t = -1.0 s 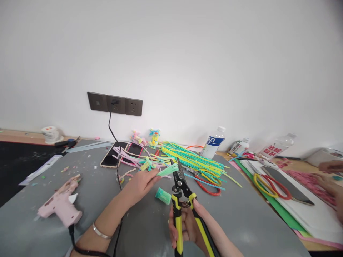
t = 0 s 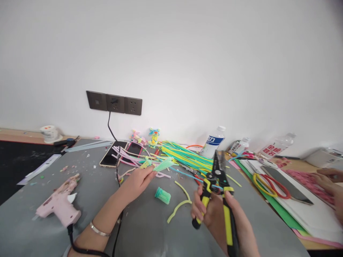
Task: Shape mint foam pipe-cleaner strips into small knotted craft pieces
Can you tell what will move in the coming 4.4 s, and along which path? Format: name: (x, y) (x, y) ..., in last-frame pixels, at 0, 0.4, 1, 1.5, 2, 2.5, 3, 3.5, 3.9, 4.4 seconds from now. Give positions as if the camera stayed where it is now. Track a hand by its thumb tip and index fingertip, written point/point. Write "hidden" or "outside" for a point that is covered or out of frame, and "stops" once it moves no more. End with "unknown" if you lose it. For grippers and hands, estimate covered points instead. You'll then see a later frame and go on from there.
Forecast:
black and yellow wire cutters: (217, 187) (205, 195) (201, 189) (199, 186) stops
bunch of mint pipe cleaners: (162, 166) (161, 169) (159, 178) stops
single mint pipe cleaner: hidden hidden (157, 169) (160, 160) (166, 160) (173, 181) (174, 182) (170, 182) (169, 182) (172, 184)
left hand: (156, 172)/(154, 180) (157, 174)/(158, 172) (153, 173)/(156, 174) (154, 168)/(157, 168) (154, 167)/(154, 166) (150, 162)/(153, 163) (159, 176)/(156, 181) (162, 183)/(156, 185) (160, 173)/(155, 177) (162, 172)/(156, 177)
right hand: (219, 189)/(201, 197) (200, 198)/(204, 191) (190, 185)/(191, 177) (163, 154)/(159, 162) (173, 153)/(168, 159) (163, 169)/(174, 182) (161, 166)/(165, 176) (160, 171)/(165, 179) stops

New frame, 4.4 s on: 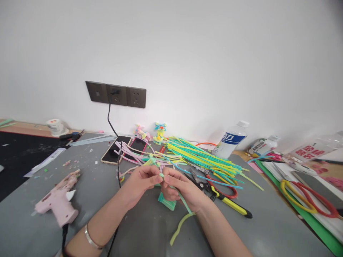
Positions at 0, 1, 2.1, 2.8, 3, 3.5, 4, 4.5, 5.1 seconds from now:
single mint pipe cleaner: (177, 191) (179, 193) (176, 192) (161, 170) (162, 173) (161, 181) (159, 171) (161, 172) (161, 174)
left hand: (164, 176)/(158, 181) (164, 182)/(165, 179) (160, 174)/(161, 176) (158, 170)/(159, 170) (159, 172)/(160, 176) (162, 182)/(160, 186) (159, 169)/(155, 175) (161, 169)/(157, 177) (160, 173)/(159, 174)
right hand: (163, 177)/(168, 184) (164, 178)/(171, 185) (163, 172)/(166, 183) (165, 168)/(163, 171) (166, 169)/(162, 171) (163, 176)/(158, 178) (163, 173)/(160, 177) (162, 173)/(163, 180) (164, 172)/(163, 176)

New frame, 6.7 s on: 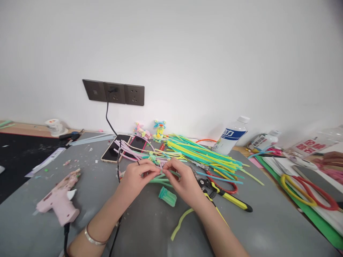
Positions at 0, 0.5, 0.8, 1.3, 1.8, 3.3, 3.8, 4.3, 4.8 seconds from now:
single mint pipe cleaner: (161, 171) (161, 174) (161, 193) (159, 180) (158, 170) (161, 171) stops
left hand: (158, 171)/(160, 174) (159, 174)/(160, 177) (161, 192)/(159, 196) (160, 179)/(157, 185) (159, 165)/(156, 170) (160, 170)/(160, 171) (160, 173)/(160, 174) (157, 173)/(159, 175) (154, 171)/(159, 175)
right hand: (165, 169)/(164, 173) (164, 173)/(163, 176) (159, 190)/(161, 193) (162, 174)/(161, 179) (161, 172)/(161, 178) (165, 170)/(163, 172) stops

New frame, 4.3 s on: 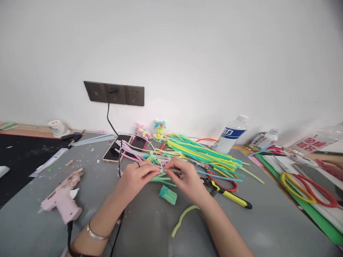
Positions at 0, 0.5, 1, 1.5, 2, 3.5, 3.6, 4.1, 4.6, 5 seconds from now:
single mint pipe cleaner: (162, 171) (162, 170) (162, 170) (161, 171) (163, 170) (169, 172) (169, 172) (169, 168) (170, 168) (172, 166)
left hand: (157, 171)/(160, 174) (155, 169)/(160, 174) (156, 171)/(162, 174) (162, 170)/(163, 169) (155, 159)/(155, 161) (165, 180)/(165, 182) (166, 180)/(165, 183) (164, 175)/(165, 170) (165, 175)/(161, 174) (164, 172)/(162, 171)
right hand: (166, 169)/(165, 173) (165, 171)/(163, 172) (166, 171)/(162, 172) (162, 169)/(162, 173) (161, 173)/(159, 168) (170, 170)/(167, 174) (170, 170)/(167, 174) (166, 172)/(163, 174) (166, 170)/(164, 174) (167, 166)/(165, 170)

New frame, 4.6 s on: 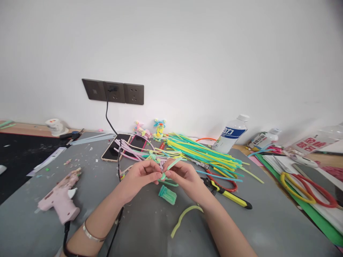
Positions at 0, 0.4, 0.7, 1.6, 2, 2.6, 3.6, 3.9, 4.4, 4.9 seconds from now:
single mint pipe cleaner: (169, 168) (171, 165) (171, 166) (172, 177) (169, 180) (167, 174) (171, 182) (170, 177) (169, 174) (170, 179)
left hand: (165, 175)/(160, 174) (163, 172)/(161, 171) (162, 171)/(161, 172) (163, 167)/(162, 171) (162, 166)/(159, 170) (160, 164)/(157, 171) (168, 183)/(165, 191) (167, 182)/(165, 182) (164, 176)/(166, 180) (166, 181)/(167, 185)
right hand: (165, 170)/(164, 174) (166, 166)/(164, 169) (165, 166)/(164, 170) (167, 171)/(165, 174) (163, 171)/(162, 176) (163, 171)/(160, 171) (164, 185)/(167, 185) (164, 178)/(168, 180) (166, 174)/(166, 177) (169, 179)/(169, 182)

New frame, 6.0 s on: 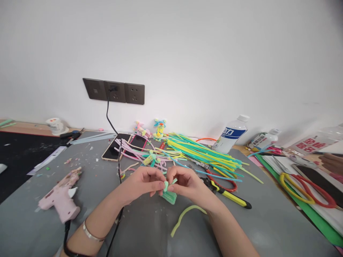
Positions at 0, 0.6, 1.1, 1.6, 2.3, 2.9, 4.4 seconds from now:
single mint pipe cleaner: (168, 185) (164, 174) (166, 188) (165, 173) (164, 172) (164, 173) (167, 188)
left hand: (168, 183)/(167, 189) (166, 175)/(162, 182) (169, 195)/(166, 200) (166, 176)/(165, 175) (161, 171)/(163, 174) (162, 172)/(164, 173) (167, 187)/(164, 182)
right hand: (166, 189)/(170, 186) (164, 175)/(167, 178) (166, 189)/(163, 189) (168, 172)/(168, 174) (166, 172)/(168, 175) (167, 171)/(167, 175) (168, 189)/(170, 187)

